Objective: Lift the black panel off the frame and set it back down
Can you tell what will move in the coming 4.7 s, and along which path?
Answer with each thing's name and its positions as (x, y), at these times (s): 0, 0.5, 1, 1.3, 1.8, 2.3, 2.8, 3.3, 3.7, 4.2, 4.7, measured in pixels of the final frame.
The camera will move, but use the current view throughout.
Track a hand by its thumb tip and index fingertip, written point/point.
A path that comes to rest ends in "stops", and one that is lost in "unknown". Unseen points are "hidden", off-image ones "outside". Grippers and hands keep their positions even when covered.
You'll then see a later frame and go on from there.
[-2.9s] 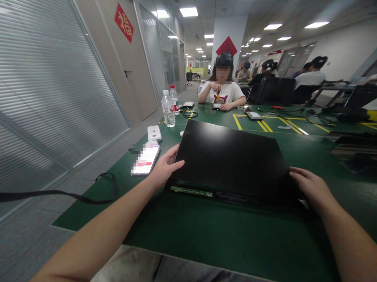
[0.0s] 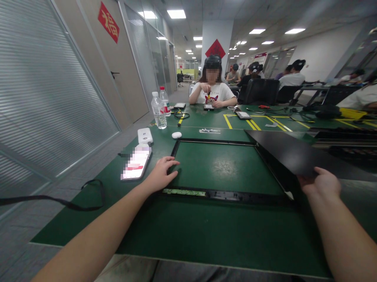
black flat panel: (303, 154) (297, 155) (296, 155) (296, 155) (296, 152) (288, 147) (259, 145) (234, 153) (218, 157) (210, 158) (214, 160)
left hand: (178, 172)/(180, 166) (169, 175)/(180, 166) (169, 176)/(181, 166) (169, 176)/(180, 166) (171, 174)/(180, 165) (175, 172)/(180, 165) (166, 150)/(172, 148) (157, 147)/(171, 148) (157, 153)/(161, 148) (162, 156)/(167, 145) (170, 160)/(174, 149)
right hand: (308, 168)/(316, 167) (301, 173)/(308, 169) (301, 174)/(307, 168) (300, 173)/(307, 168) (300, 169)/(308, 165) (305, 165)/(312, 160) (307, 167)/(311, 157) unknown

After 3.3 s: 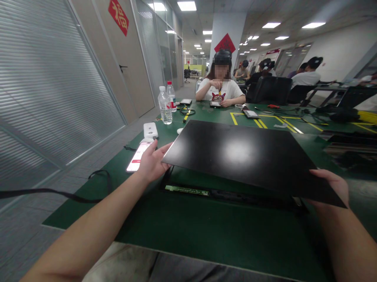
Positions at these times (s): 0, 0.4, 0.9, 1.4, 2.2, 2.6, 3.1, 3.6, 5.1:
black flat panel: (240, 153) (223, 155) (215, 156) (218, 158) (221, 161) stops
left hand: (162, 142)/(176, 143) (162, 148)/(167, 143) (167, 151)/(172, 140) (174, 155)/(178, 144) (178, 158)/(183, 149) (179, 159)/(184, 149) (181, 157)/(178, 148) stops

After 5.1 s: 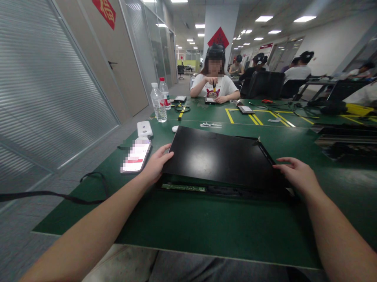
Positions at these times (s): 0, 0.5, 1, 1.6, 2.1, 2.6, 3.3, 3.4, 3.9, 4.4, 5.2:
left hand: (175, 154)/(175, 145) (176, 160)/(174, 154) (176, 162)/(175, 157) (176, 163)/(176, 157) (178, 165)/(177, 153) (177, 183)/(186, 171) (176, 182)/(186, 171) (177, 182)/(185, 168) (170, 161)/(171, 157) (169, 158)/(175, 156) (171, 154)/(173, 146)

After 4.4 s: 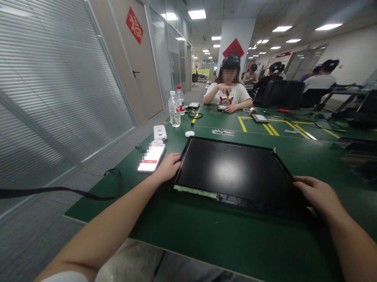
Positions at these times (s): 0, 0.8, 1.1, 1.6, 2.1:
left hand: (181, 162)/(187, 160) (183, 158)/(185, 150) (184, 158)/(182, 152) (188, 158)/(187, 152) (187, 158)/(188, 151)

